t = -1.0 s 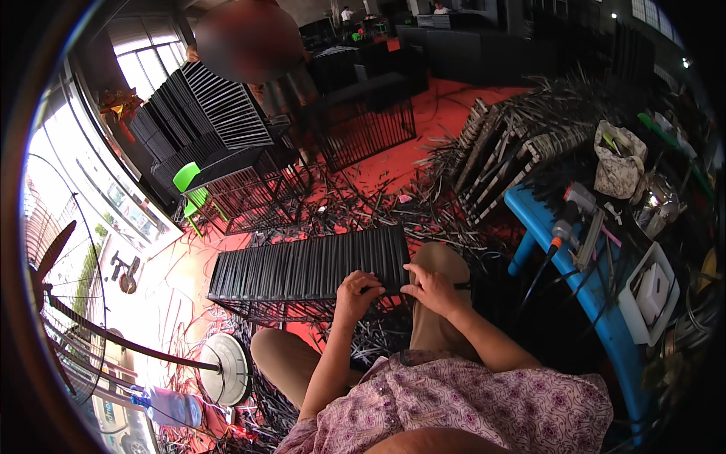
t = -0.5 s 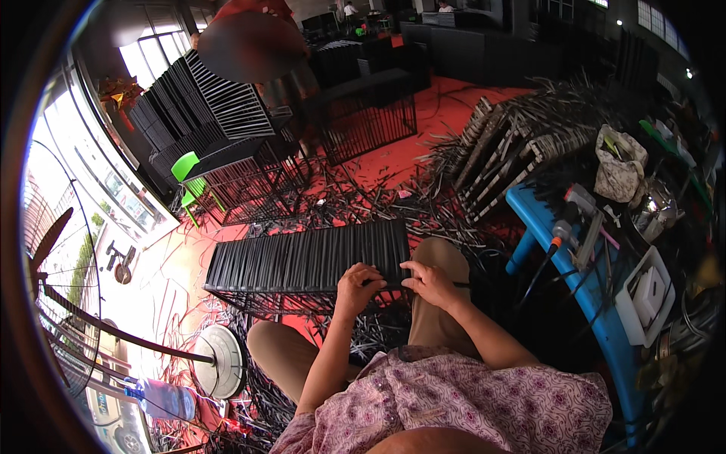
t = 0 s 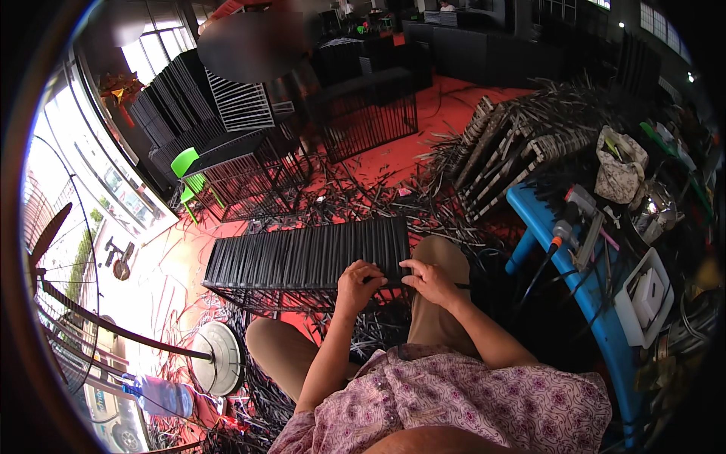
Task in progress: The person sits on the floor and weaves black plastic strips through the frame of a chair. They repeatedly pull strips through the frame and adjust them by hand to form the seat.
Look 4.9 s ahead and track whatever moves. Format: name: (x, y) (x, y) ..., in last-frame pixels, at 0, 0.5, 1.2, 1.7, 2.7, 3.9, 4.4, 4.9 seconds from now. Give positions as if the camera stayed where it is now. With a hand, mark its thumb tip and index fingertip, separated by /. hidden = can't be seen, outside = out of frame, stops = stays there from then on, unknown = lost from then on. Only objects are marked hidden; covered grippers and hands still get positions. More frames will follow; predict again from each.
black woven chair frame: (311, 261) (311, 262) (310, 274) (321, 267) (321, 266) (305, 273) (299, 272) (291, 280)
black plastic strip: (392, 281) (393, 280) (382, 280) (395, 279) (399, 277) (374, 282) (359, 279) (344, 281)
left hand: (384, 282)/(380, 276) (381, 277)/(376, 276) (361, 300)/(348, 282) (373, 287)/(368, 274) (386, 285)/(384, 275) (388, 296)/(388, 275) (388, 296)/(388, 277) (392, 296)/(391, 280)
right hand: (403, 281)/(402, 266) (404, 278)/(402, 263) (408, 273)/(407, 261) (424, 272)/(428, 280) (418, 253)/(420, 259) (352, 274)/(357, 270) (330, 258)/(334, 256) (299, 262)/(302, 257)

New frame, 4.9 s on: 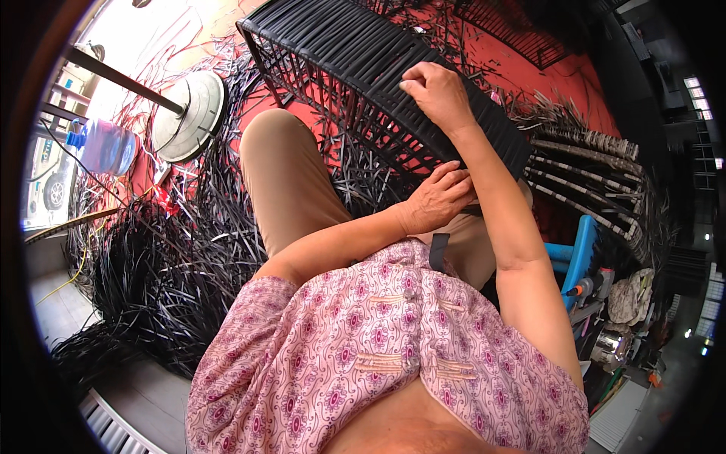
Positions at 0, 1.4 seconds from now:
black woven chair frame: (374, 91) (363, 72)
black plastic strip: (437, 145) (411, 115)
left hand: (463, 202)/(477, 189) (464, 221)/(478, 208)
right hand: (405, 82)/(410, 79) (339, 42)/(348, 40)

